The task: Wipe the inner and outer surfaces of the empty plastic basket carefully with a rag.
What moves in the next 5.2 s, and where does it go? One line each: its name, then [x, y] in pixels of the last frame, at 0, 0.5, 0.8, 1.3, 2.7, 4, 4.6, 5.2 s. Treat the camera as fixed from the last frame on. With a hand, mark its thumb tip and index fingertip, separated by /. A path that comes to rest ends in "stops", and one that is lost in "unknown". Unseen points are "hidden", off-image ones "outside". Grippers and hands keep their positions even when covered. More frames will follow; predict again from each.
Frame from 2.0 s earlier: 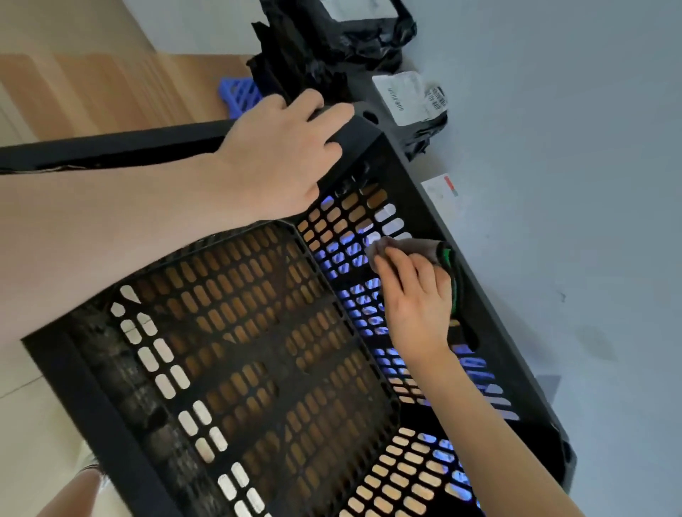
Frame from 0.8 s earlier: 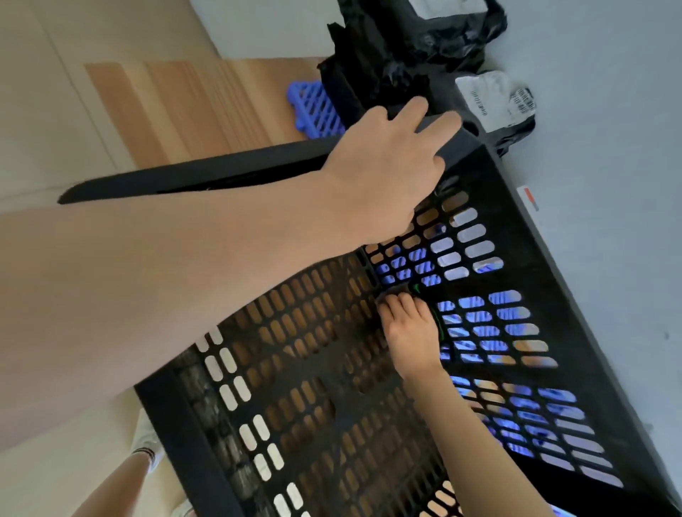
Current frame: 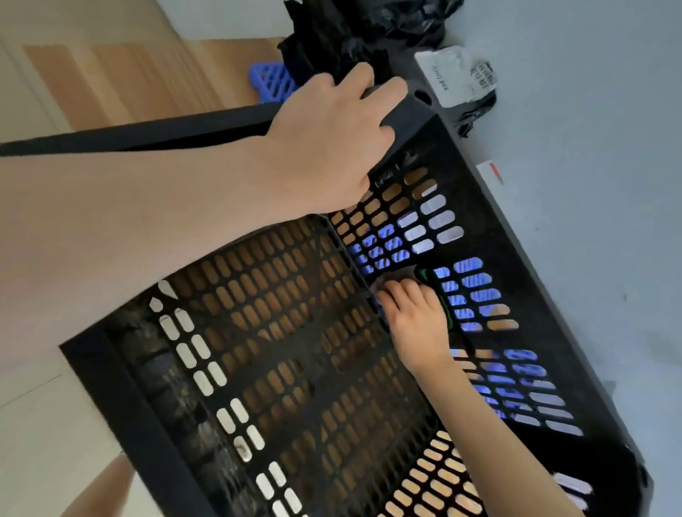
gray rag with green trim: [418, 282] [486, 278] [454, 285] [454, 290] [414, 316] [527, 318] [438, 328] [451, 336]
left hand: [364, 152]/[359, 123] [362, 155]/[361, 126] [365, 154]/[365, 124] [361, 152]/[360, 123] [360, 150]/[353, 127] [358, 159]/[351, 138] [357, 154]/[348, 131] [347, 167]/[348, 141]
right hand: [395, 301]/[388, 288] [456, 294]/[449, 277] [432, 306]/[421, 287] [431, 312]/[420, 289] [398, 356]/[393, 335] [494, 341]/[482, 318] [412, 366]/[409, 357] [423, 371]/[427, 374]

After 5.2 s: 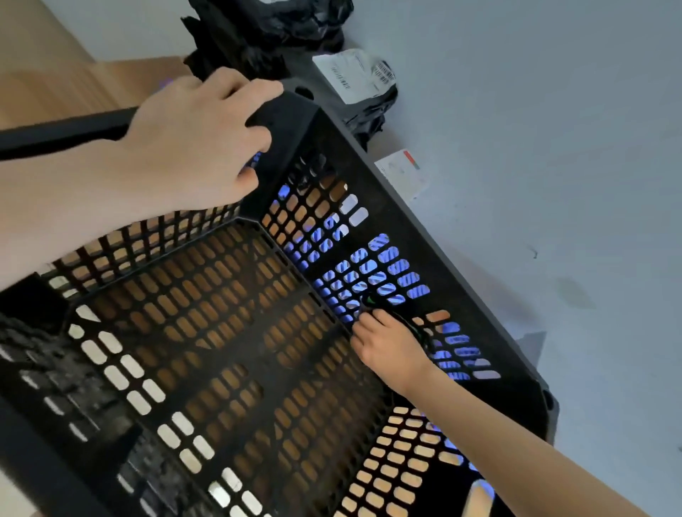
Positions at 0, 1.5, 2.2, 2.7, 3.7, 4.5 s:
gray rag with green trim: [386, 312] [461, 354] [448, 319] [422, 329] [378, 355] [409, 363]
left hand: [243, 163]/[240, 139] [440, 271]/[493, 263] [435, 284]/[500, 307] [434, 319]/[491, 352] [445, 317]/[491, 347] [447, 317]/[496, 346]
right hand: [365, 350]/[369, 352] [462, 361]/[491, 340] [451, 321]/[462, 340] [412, 329]/[426, 350] [374, 358]/[378, 371] [409, 365]/[418, 382]

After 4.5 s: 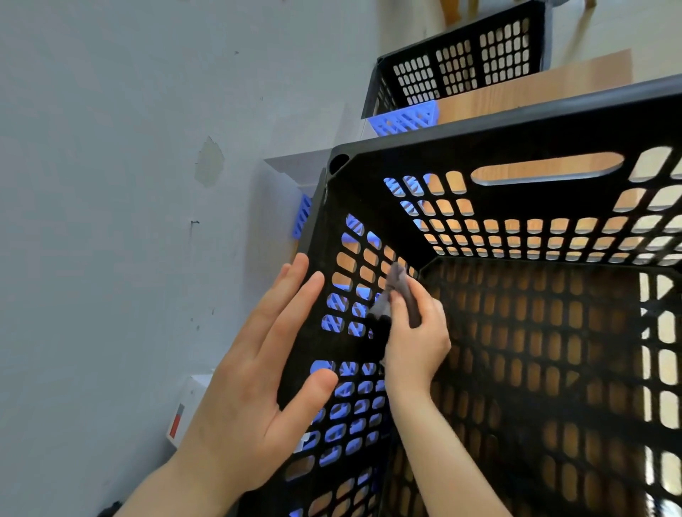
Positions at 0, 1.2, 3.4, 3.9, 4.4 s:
gray rag with green trim: [394, 294] [395, 261] hidden hidden [427, 243]
left hand: [332, 360]/[323, 272] [334, 361]/[325, 276] [339, 317]/[304, 223] unknown
right hand: [397, 293]/[406, 272] [402, 264]/[408, 244] unknown

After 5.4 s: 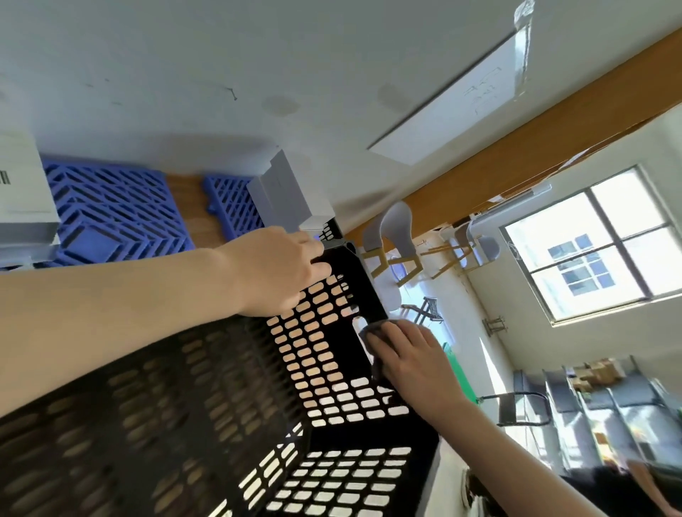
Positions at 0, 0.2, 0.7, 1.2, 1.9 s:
gray rag with green trim: [375, 343] [400, 382] [357, 295] [369, 318] [400, 380]
right hand: [384, 360]/[372, 333] [409, 401]/[393, 378] [363, 316]/[351, 286] [382, 343]/[364, 308] [410, 410]/[388, 382]

